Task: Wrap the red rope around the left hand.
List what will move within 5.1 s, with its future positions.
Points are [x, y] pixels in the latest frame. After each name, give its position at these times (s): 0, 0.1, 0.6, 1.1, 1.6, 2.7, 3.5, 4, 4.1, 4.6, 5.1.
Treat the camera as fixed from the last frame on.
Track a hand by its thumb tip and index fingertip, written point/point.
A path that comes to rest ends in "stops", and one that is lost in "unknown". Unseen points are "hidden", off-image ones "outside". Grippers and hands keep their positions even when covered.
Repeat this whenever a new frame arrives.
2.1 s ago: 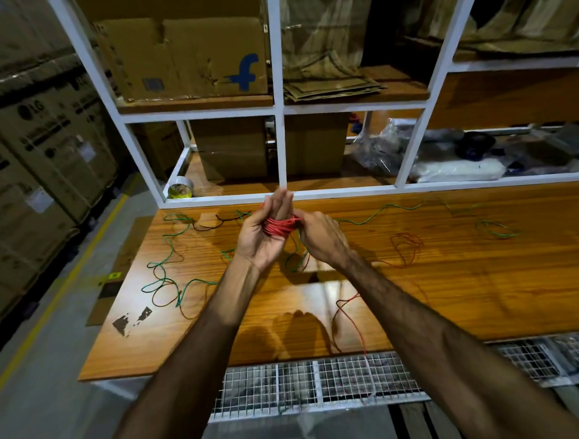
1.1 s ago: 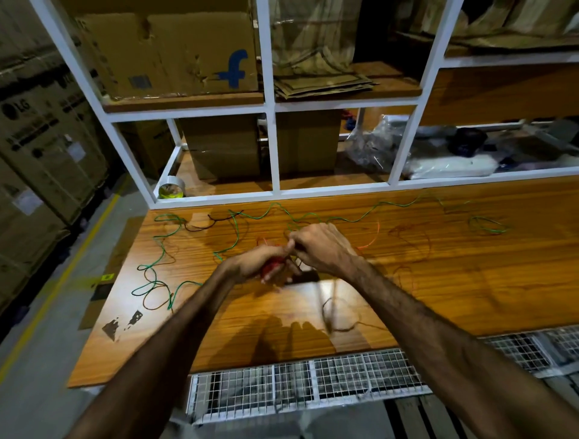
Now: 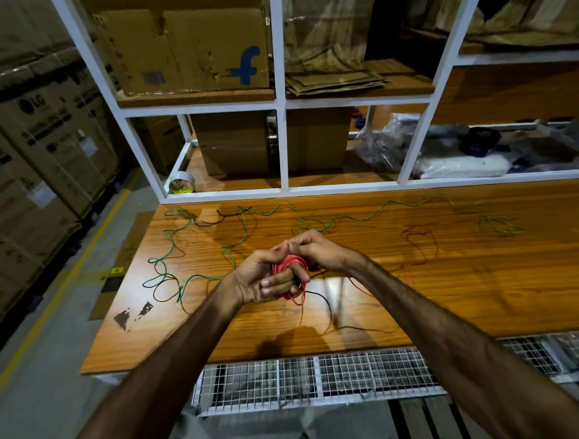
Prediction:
red rope: [291, 270] [290, 269] [294, 268] [274, 247] [257, 237] [287, 269] [261, 239] [287, 229] [288, 226] [279, 229] [242, 186]
left hand: [296, 247]/[313, 283] [285, 232]/[314, 286] [294, 242]/[316, 271] [253, 218]/[286, 227] [278, 226]/[276, 254] [285, 239]/[311, 283] [258, 214]/[276, 222] [303, 222]/[301, 253] [304, 217]/[301, 246] [286, 205]/[297, 243] [229, 160]/[247, 163]
right hand: [276, 241]/[276, 260] [276, 244]/[287, 266] [286, 239]/[286, 250] [287, 249]/[288, 259] [278, 259]/[289, 265] [288, 241]/[301, 251] [282, 248]/[295, 254] [298, 244]/[304, 238] [300, 238]/[309, 234] [291, 197]/[300, 197] [258, 186]/[264, 190]

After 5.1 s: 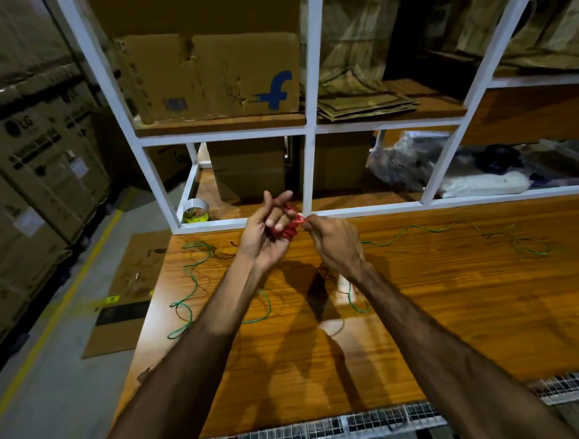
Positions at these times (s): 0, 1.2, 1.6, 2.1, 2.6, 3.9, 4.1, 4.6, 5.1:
red rope: [287, 223] [315, 233] [278, 219] [247, 220] [279, 252] [278, 274] [291, 272] [280, 256] [258, 245]
left hand: [272, 196]/[295, 199] [312, 213]/[327, 222] [284, 200]/[285, 188] [269, 215]/[265, 208] [297, 252]/[306, 263] [294, 252]/[300, 284] [299, 250]/[312, 282] [263, 228]/[290, 252] [235, 223]/[262, 233]
right hand: [304, 223]/[307, 225] [304, 201]/[311, 211] [303, 223]/[310, 228] [279, 232]/[281, 233] [279, 220]/[287, 223] [292, 236]/[299, 237] [292, 233]/[295, 238] [289, 227]/[290, 235] [284, 242]/[286, 244]

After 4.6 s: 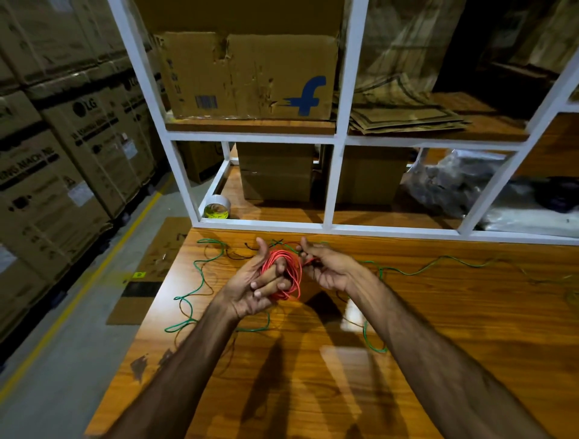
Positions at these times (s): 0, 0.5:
red rope: [283, 272] [262, 256]
left hand: [268, 240]/[292, 270] [242, 230]/[265, 245]
right hand: [299, 241]/[298, 249] [292, 255]/[293, 258]

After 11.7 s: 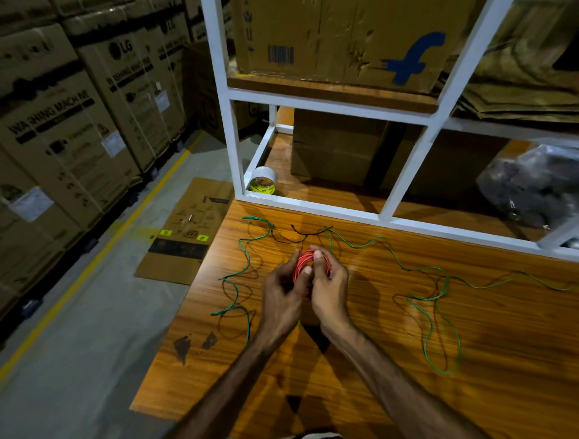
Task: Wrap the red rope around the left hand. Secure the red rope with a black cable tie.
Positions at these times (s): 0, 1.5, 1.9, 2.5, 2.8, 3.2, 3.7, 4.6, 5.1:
red rope: hidden hidden [277, 265] [281, 256] [284, 258] [285, 263] [287, 266] [301, 273] [299, 271]
black cable tie: [310, 234] hidden [301, 228] [321, 197] [344, 228] [332, 243] [305, 248] [295, 240] [296, 238]

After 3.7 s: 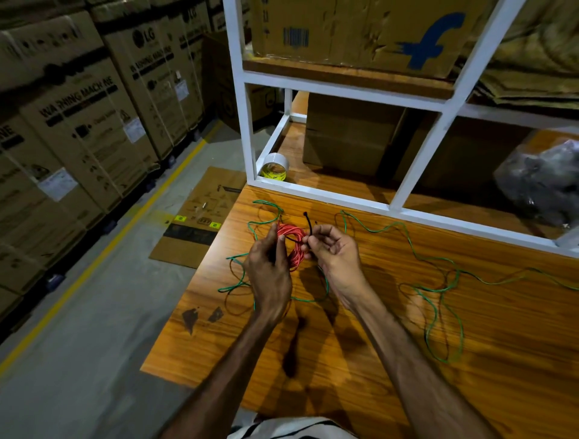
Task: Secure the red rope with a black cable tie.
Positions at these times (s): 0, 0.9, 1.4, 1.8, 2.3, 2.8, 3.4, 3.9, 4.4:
red rope: [292, 245] [305, 253] [304, 250] [304, 249] [299, 248] [294, 244] [300, 251] stops
black cable tie: [310, 228] [301, 220] [302, 218] [298, 222] [296, 223] [289, 219] [297, 220] [296, 221] [290, 222]
left hand: [279, 235]/[271, 222] [293, 234]/[293, 215] [300, 242]/[296, 216] [298, 238]/[296, 216] [293, 241]/[292, 218] [295, 238]/[281, 216] [292, 227]/[295, 229] stops
right hand: [307, 240]/[308, 234] [294, 233]/[295, 227] [298, 229]/[299, 224] [297, 231]/[307, 219] [293, 232]/[291, 224] [296, 231]/[293, 221] [304, 232]/[301, 221] [300, 230]/[300, 221] [297, 234]/[298, 228]

